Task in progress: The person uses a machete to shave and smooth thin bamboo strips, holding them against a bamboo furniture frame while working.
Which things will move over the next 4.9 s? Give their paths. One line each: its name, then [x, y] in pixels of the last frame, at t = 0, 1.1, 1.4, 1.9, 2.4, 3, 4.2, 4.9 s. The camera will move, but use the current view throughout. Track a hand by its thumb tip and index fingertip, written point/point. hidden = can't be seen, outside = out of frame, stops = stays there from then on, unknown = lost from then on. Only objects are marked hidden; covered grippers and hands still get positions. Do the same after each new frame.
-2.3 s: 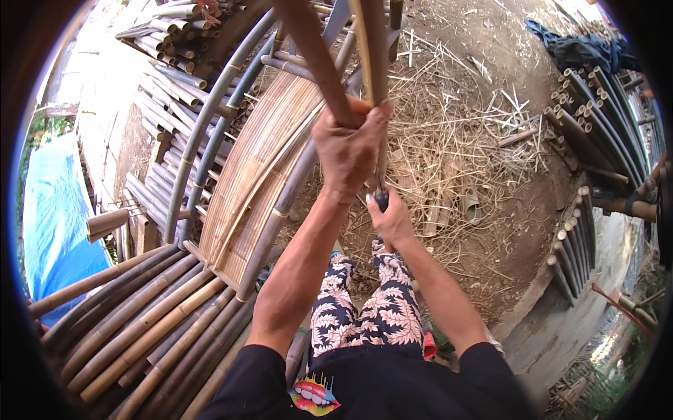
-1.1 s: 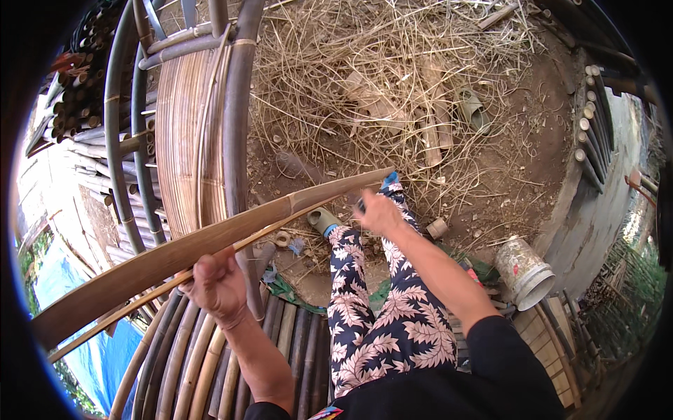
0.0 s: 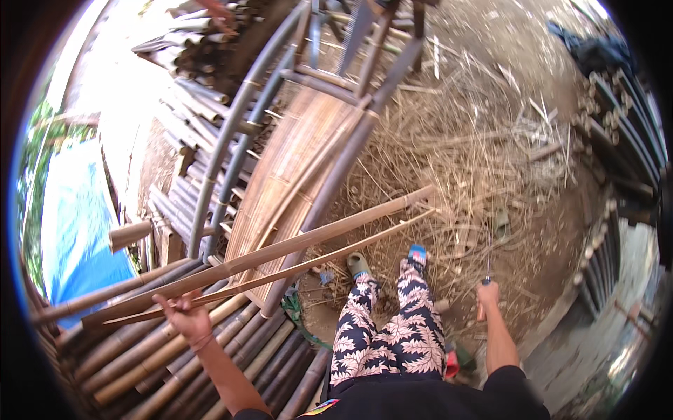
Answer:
machete with wooden handle: [488, 262] [233, 222] [254, 177] [336, 223] [355, 248] [376, 257] outside [362, 305]
wide brown bamboo strip, split lengthwise: [279, 250] [233, 260] [221, 201] [271, 198] [301, 252] [125, 384] outside [345, 231]
long thin bamboo strip: [279, 276] [244, 318] [248, 282] [268, 267] [304, 172] stops
left hand: [155, 297]/[173, 305] [208, 328]/[219, 320] [217, 316]/[223, 307] [237, 304]/[242, 294] [208, 283]/[232, 273] [66, 323]/[57, 305] outside [287, 128]/[288, 95]
right hand: [479, 283]/[480, 284] [256, 252]/[264, 233] [264, 212]/[275, 192] [340, 263]/[355, 251] [362, 288]/[375, 274] [369, 307]/[386, 283] outside [354, 338]/[375, 318]

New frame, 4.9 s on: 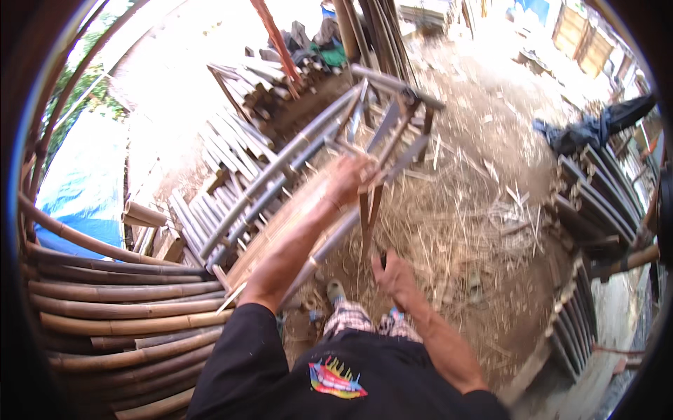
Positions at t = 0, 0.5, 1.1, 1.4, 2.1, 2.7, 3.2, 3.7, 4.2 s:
machete with wooden handle: [375, 237] [395, 220] [374, 251] [369, 253] [376, 270] [457, 283] [424, 293] [390, 261] [393, 262]
wide brown bamboo strip, split lengthwise: [369, 210] [389, 205] [358, 194] [345, 214] [346, 250] [277, 275] [259, 214] [256, 221] [256, 222]
left hand: [359, 156]/[360, 145] [398, 164]/[393, 166] [364, 216]/[359, 202] [343, 215]/[340, 210] [295, 220]/[289, 224] [167, 271]/[175, 278] [200, 270]/[206, 269] [220, 264]/[225, 265] [234, 263]/[238, 267]
right hand: [370, 252]/[379, 256] [393, 236]/[405, 240] [377, 270]/[383, 272] [365, 270]/[369, 276] [369, 276]/[367, 279] [453, 296]/[457, 300] [418, 303]/[423, 306] [388, 279]/[396, 281] [391, 277]/[395, 281]

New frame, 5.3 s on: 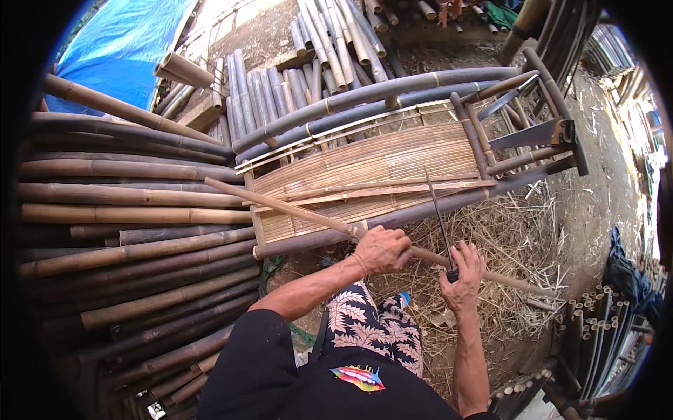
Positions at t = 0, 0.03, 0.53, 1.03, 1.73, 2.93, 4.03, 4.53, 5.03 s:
machete with wooden handle: [442, 229] [447, 235] [478, 323] [489, 356] [503, 327] [564, 389] [551, 399] [566, 391] [545, 351]
long thin bamboo strip: [363, 233] [369, 238] [410, 225] [488, 228] [501, 289] [490, 223] [500, 306] [520, 323] [533, 276]
left hand: [407, 251]/[401, 245] [416, 262]/[411, 254] [301, 74]/[327, 84] [597, 285]/[585, 291] [555, 359]/[570, 348] [577, 253]/[588, 229] [554, 377]/[576, 371] [600, 394]/[622, 370] [620, 311]/[613, 300]
right hand: [445, 275]/[453, 256] [448, 280]/[455, 263] [455, 355]/[459, 348] [464, 369]/[472, 366] [468, 348]/[478, 343] [549, 386]/[545, 391] outside/[517, 414] outside/[521, 415] [526, 374]/[516, 368]

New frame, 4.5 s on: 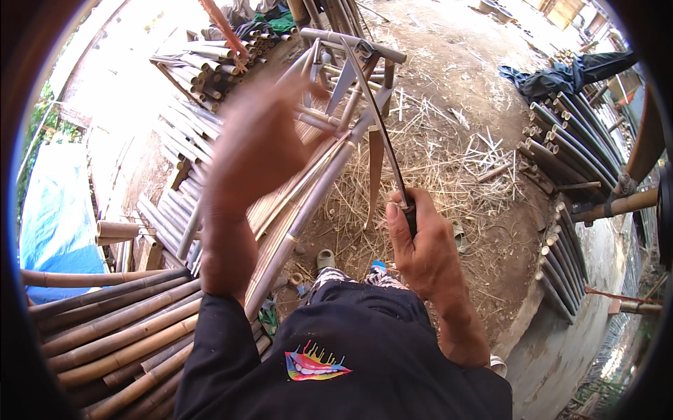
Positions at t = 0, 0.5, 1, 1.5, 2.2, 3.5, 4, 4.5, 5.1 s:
machete with wooden handle: [385, 142] [388, 159] [360, 179] [364, 194] [357, 166] [345, 218] [377, 231] [454, 259] hidden
long thin bamboo strip: [375, 173] [375, 143] [336, 149] [334, 133] [337, 126] [336, 192] [310, 225] [252, 242] [241, 235]
thin pale bamboo strip: hidden hidden hidden hidden hidden hidden [295, 281] [259, 242] [268, 231]
left hand: [337, 95]/[325, 70] [372, 70]/[379, 76] [329, 70]/[326, 74] [335, 62]/[326, 63] [335, 105]/[334, 107] [317, 177]/[311, 182] [223, 202]/[222, 204] [163, 271]/[170, 274] [203, 257]/[215, 259]
right hand: [389, 209]/[397, 203] [388, 185]/[395, 195] [365, 196]/[375, 195] [367, 208]/[374, 210] [363, 177]/[371, 178] [353, 233]/[357, 236] [364, 251]/[365, 254] [451, 269]/[454, 273] [411, 269]/[416, 273]

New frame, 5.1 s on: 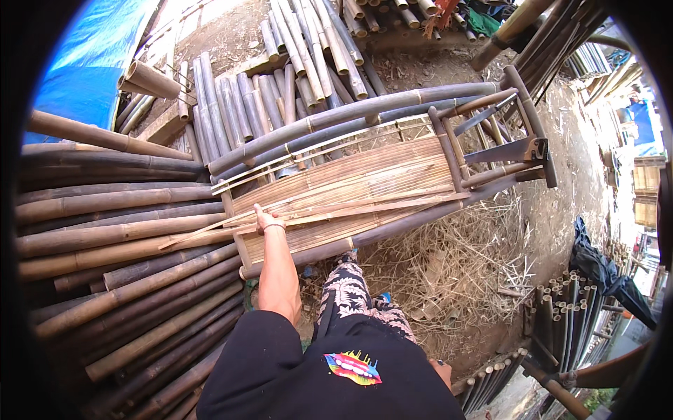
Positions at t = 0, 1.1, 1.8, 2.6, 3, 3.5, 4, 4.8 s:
machete with wooden handle: hidden [419, 371] [484, 332] [468, 295] [451, 270] [442, 279] [480, 296] [517, 237]
long thin bamboo strip: [310, 211] [509, 280] [543, 334] [539, 318] [505, 286] [486, 270] [475, 278] [470, 252]
thin pale bamboo strip: [316, 192] [357, 157] stops
left hand: [251, 203]/[262, 212] [519, 261]/[510, 268] [564, 336]/[544, 335] [564, 322]/[545, 323] [546, 296]/[527, 291] [549, 283]/[530, 280] [492, 228]/[488, 252] [410, 286]/[413, 279]
right hand: [432, 359]/[433, 365] [405, 376]/[401, 382] [480, 343]/[481, 336] [461, 308]/[455, 313] [447, 288]/[443, 291] [435, 285]/[433, 288] [479, 289]/[472, 286] [494, 272]/[496, 268]

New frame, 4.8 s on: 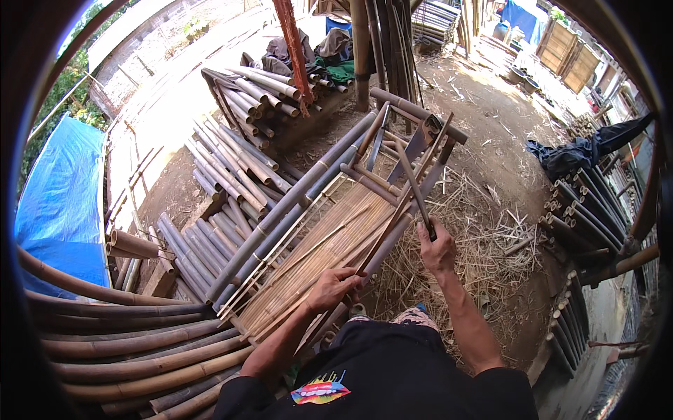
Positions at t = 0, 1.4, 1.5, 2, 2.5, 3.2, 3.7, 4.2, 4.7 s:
machete with wooden handle: [414, 191] [468, 188] [449, 212] [543, 184] [454, 274] [489, 219] [508, 208] [499, 207] [490, 217]
long thin bamboo strip: [387, 228] [429, 242] [434, 239] [458, 252] [470, 237] [481, 259] [483, 266] [467, 255] [486, 261]
left hand: [360, 277]/[366, 275] [361, 311]/[364, 301] [368, 311]/[371, 301] [392, 340]/[390, 338] [460, 286]/[457, 280] [457, 331]/[456, 321] [449, 350]/[446, 342] [452, 313]/[457, 305] [466, 312]/[470, 305]
right hand: [418, 226]/[423, 224] [471, 222]/[475, 232] [472, 228]/[477, 234] [541, 196]/[537, 210] [478, 280]/[476, 272] [502, 249]/[496, 250] [518, 229]/[511, 235] [513, 241]/[508, 246] [504, 240]/[503, 241]

